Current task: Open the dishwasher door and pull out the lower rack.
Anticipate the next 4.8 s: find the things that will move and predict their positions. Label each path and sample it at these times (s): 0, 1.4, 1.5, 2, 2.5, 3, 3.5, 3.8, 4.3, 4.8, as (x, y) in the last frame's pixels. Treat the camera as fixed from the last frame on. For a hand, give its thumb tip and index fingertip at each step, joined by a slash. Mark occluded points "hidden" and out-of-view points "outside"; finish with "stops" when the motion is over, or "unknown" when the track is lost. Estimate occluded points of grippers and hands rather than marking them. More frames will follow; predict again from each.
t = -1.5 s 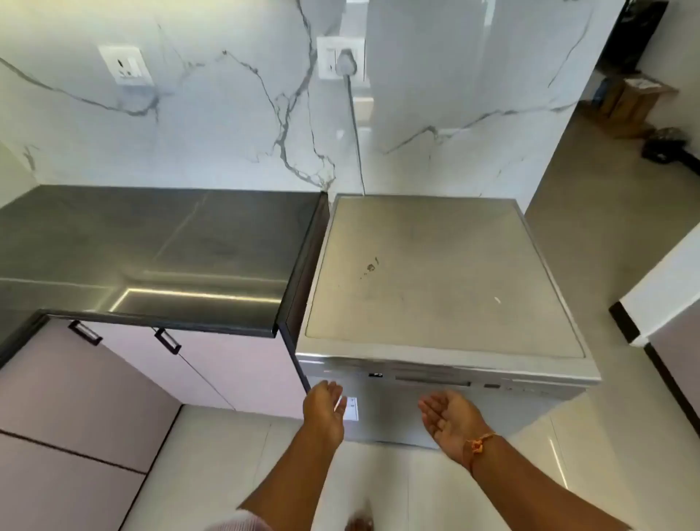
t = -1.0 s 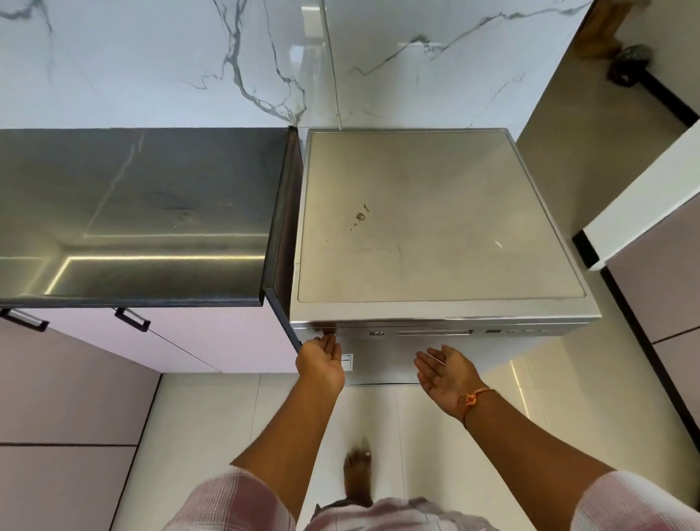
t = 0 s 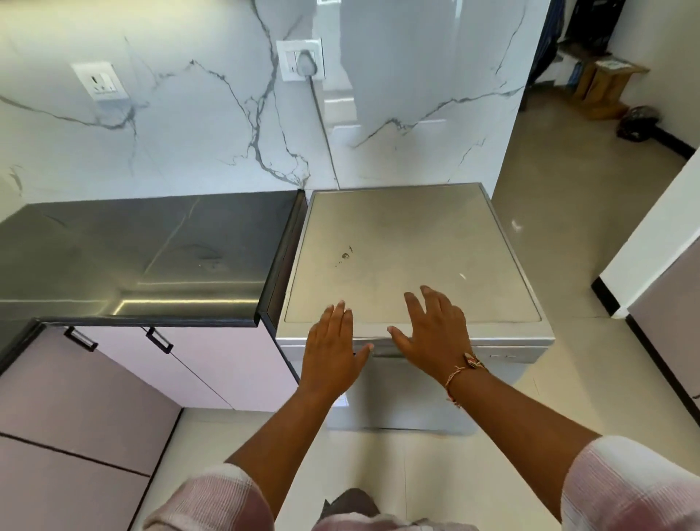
stainless steel dishwasher door: (407, 389) (407, 389) (407, 389) (407, 389) (407, 389) (402, 381) (407, 384) (411, 389) (408, 406) (408, 431)
left hand: (370, 342)/(346, 309) (310, 77)/(291, 56) (311, 78)/(291, 56) (347, 144)/(347, 148) (378, 320)/(390, 331) (370, 339)/(394, 350) (362, 336)/(391, 339) (370, 345)/(395, 357) (382, 389)/(374, 381) (372, 461)/(367, 434)
right hand: (393, 329)/(411, 298) (331, 113)/(345, 91) (332, 109)/(346, 89) (352, 152)/(367, 143) (414, 328)/(406, 338) (449, 331)/(428, 332) (449, 333)/(422, 337) (440, 344)/(419, 353) (412, 393)/(430, 371) (413, 472)/(429, 437)

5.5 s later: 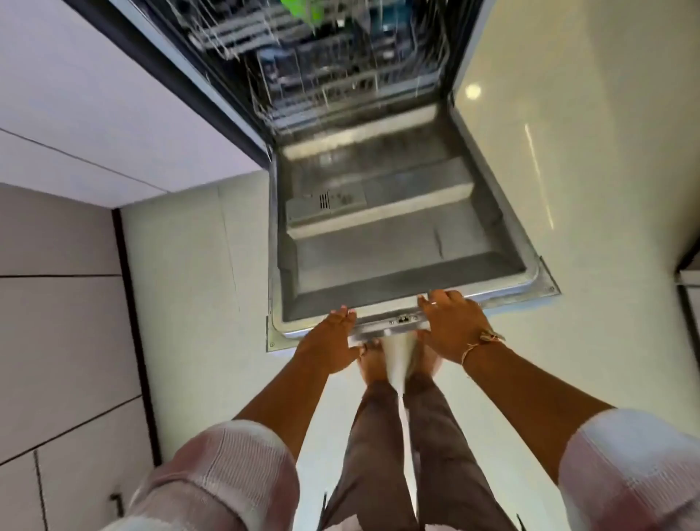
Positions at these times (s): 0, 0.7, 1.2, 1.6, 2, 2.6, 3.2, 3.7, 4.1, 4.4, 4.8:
stainless steel dishwasher door: (388, 214) (383, 233) (382, 228) (391, 242) stops
wire dishwasher rack with plates: (345, 66) (345, 66) (345, 66) (345, 66) (345, 66) (333, 53) (356, 116) (369, 172) (369, 183) (360, 179) (365, 189)
left hand: (362, 343)/(351, 305) (377, 346)/(369, 324) (376, 338)/(368, 321) (355, 245)/(357, 250) (328, 133)/(322, 129) (332, 96)/(333, 96) (352, 195)/(356, 195) (369, 251)/(372, 250) (372, 263)/(374, 262) (357, 260)/(354, 250) (261, 229)/(257, 215)
right hand: (411, 328)/(418, 297) (409, 338)/(416, 320) (405, 328)/(416, 319) (387, 228)/(379, 243) (369, 163)/(359, 169) (371, 148)/(362, 154) (392, 176)/(380, 190) (405, 242)/(398, 241) (408, 255)/(400, 257) (403, 240)/(410, 250) (279, 224)/(315, 224)

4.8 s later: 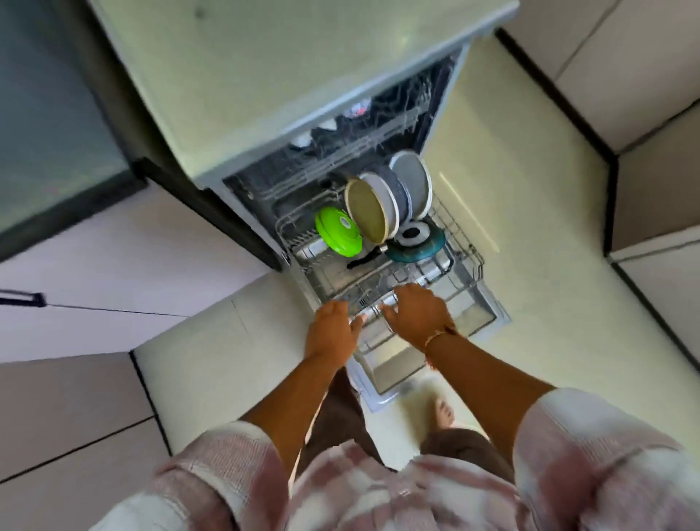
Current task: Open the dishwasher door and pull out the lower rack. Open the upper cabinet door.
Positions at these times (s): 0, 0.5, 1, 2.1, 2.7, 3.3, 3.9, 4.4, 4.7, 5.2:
left hand: (361, 313)/(345, 304) (99, 461)/(60, 442) unknown
right hand: (381, 304)/(398, 296) (116, 468)/(153, 382) unknown

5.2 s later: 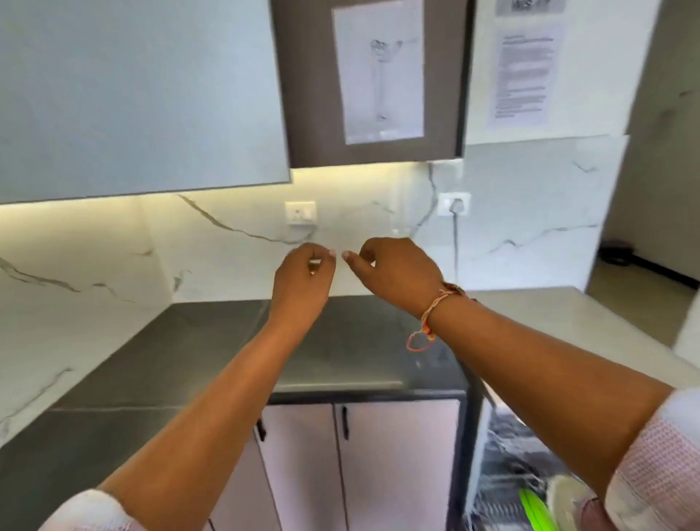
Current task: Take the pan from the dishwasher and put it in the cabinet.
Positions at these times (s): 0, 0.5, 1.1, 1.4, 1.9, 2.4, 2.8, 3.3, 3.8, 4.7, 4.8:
teal frying pan with black handle: hidden outside outside outside outside outside outside outside outside (380, 371) (286, 369)
left hand: (331, 249)/(332, 258) outside outside outside outside outside outside outside outside (245, 497)/(247, 442) outside/(93, 474)
right hand: (345, 251)/(365, 269) (689, 530)/outside outside outside outside outside outside outside outside (421, 416)/(419, 397) (334, 404)/(333, 389)

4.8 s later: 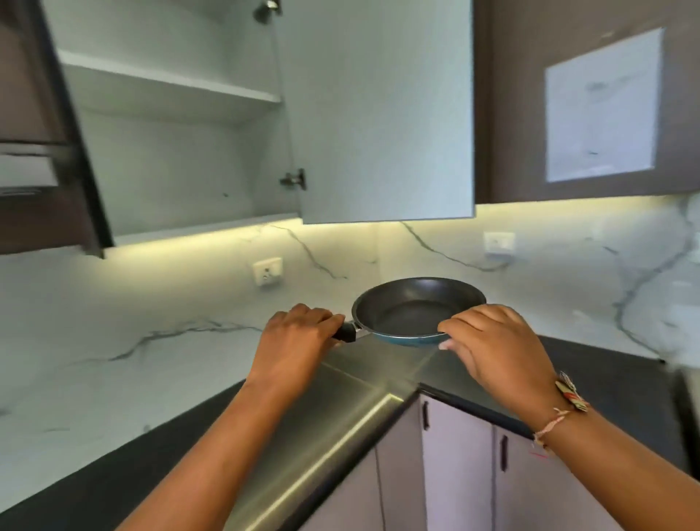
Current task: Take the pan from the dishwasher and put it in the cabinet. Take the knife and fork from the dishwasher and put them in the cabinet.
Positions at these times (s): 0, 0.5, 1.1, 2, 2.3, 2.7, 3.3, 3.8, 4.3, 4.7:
teal frying pan with black handle: (419, 310) (259, 221) (228, 172) (204, 204) (202, 209) (201, 211) (208, 211) (208, 211) (208, 211) hidden
left hand: (334, 346)/(340, 327) (186, 261)/(198, 235) (168, 189)/(175, 176) (156, 209)/(156, 218) (154, 212)/(157, 222) (151, 217)/(151, 224) (163, 195)/(154, 197) (232, 218)/(225, 209) (365, 335)/(361, 330) outside
right hand: (445, 345)/(445, 335) (288, 244)/(285, 230) (235, 177)/(236, 138) (201, 206)/(199, 194) (201, 207)/(199, 200) (201, 207)/(200, 202) (213, 192)/(216, 184) (242, 209)/(256, 198) (362, 319)/(380, 321) outside

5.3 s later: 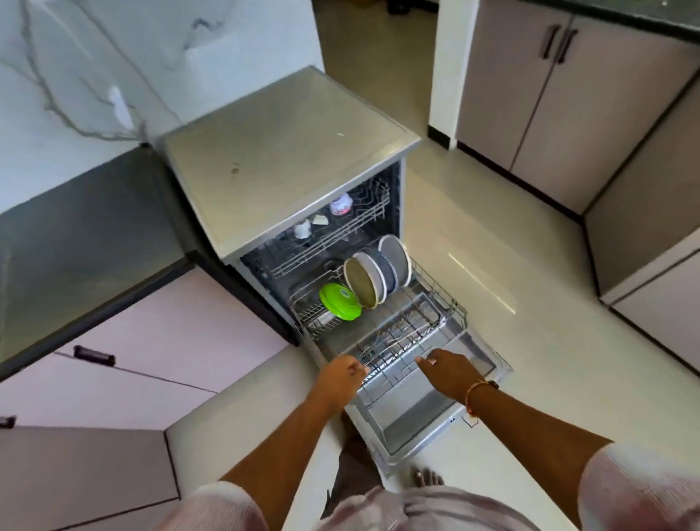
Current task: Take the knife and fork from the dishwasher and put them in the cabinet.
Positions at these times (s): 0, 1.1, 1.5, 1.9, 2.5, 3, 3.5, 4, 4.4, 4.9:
pink-handled knife and fork: hidden (400, 333) (399, 334) (399, 333) (397, 328) (373, 303) (250, 303) outside hidden hidden
slim steel cutlery pieces: hidden (369, 346) (368, 349) (365, 350) (367, 340) (335, 324) (203, 342) hidden hidden hidden
left hand: (366, 368)/(360, 379) (372, 364)/(369, 358) (368, 365)/(370, 358) (369, 365)/(369, 360) (358, 356)/(366, 341) (323, 342)/(327, 339) (191, 378)/(195, 367) unknown
right hand: (417, 357)/(429, 370) (414, 336)/(409, 328) (412, 338)/(402, 328) (409, 334)/(407, 335) (402, 329)/(402, 330) (378, 307)/(384, 306) (250, 318)/(251, 311) outside unknown

